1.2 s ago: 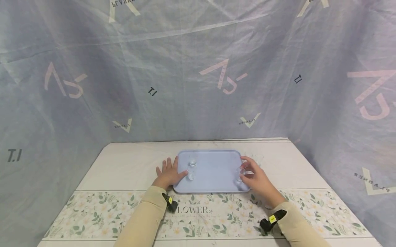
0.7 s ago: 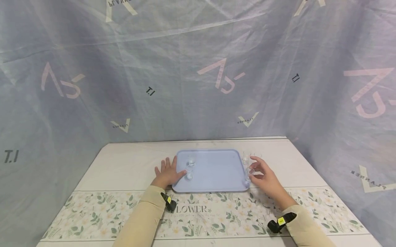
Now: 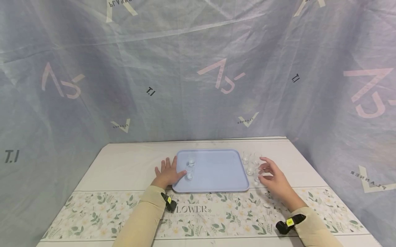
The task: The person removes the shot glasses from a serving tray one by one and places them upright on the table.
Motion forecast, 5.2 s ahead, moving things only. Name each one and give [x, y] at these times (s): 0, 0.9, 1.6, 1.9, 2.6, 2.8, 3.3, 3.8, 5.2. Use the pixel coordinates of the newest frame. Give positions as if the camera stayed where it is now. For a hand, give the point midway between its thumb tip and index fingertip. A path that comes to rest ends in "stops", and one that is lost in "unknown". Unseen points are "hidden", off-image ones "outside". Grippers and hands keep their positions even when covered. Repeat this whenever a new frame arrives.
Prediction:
right hand: [261, 167] [264, 161] [264, 159] [264, 160] [266, 159] [267, 155] [252, 141] [221, 141] [193, 153]

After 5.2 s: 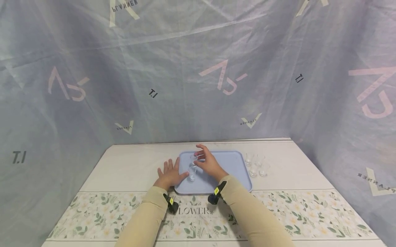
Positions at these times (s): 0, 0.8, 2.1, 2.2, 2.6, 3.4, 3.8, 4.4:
clear shot glass: [194, 163] [197, 163] [220, 166] [222, 167] [229, 170] [239, 173] [245, 174] [253, 176]
right hand: [196, 154] [197, 152] [218, 159] [220, 159] [227, 161] [238, 163] [243, 166] [252, 168]

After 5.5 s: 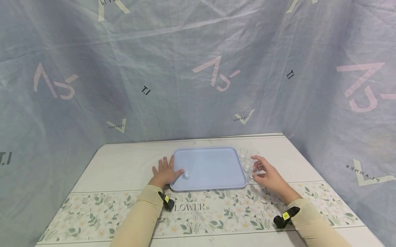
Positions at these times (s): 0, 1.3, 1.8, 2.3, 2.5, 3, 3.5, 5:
clear shot glass: [187, 173] [187, 173] [187, 173] [187, 173] [187, 173] [187, 171] [188, 170] [205, 162]
right hand: [253, 167] [255, 161] [229, 151] [198, 157] [190, 161] [186, 163] [187, 161] [202, 154]

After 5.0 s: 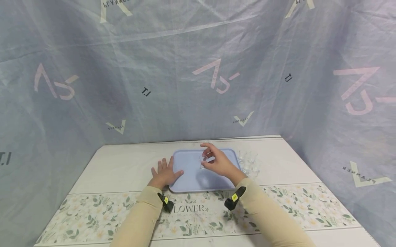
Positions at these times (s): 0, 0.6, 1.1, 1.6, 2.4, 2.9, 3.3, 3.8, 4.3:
clear shot glass: [204, 163] [220, 163] [231, 163] [244, 163] [263, 164] [266, 167] [265, 171] [264, 175] [265, 177]
right hand: [201, 155] [218, 154] [230, 155] [242, 155] [262, 156] [266, 158] [265, 163] [265, 167] [264, 170]

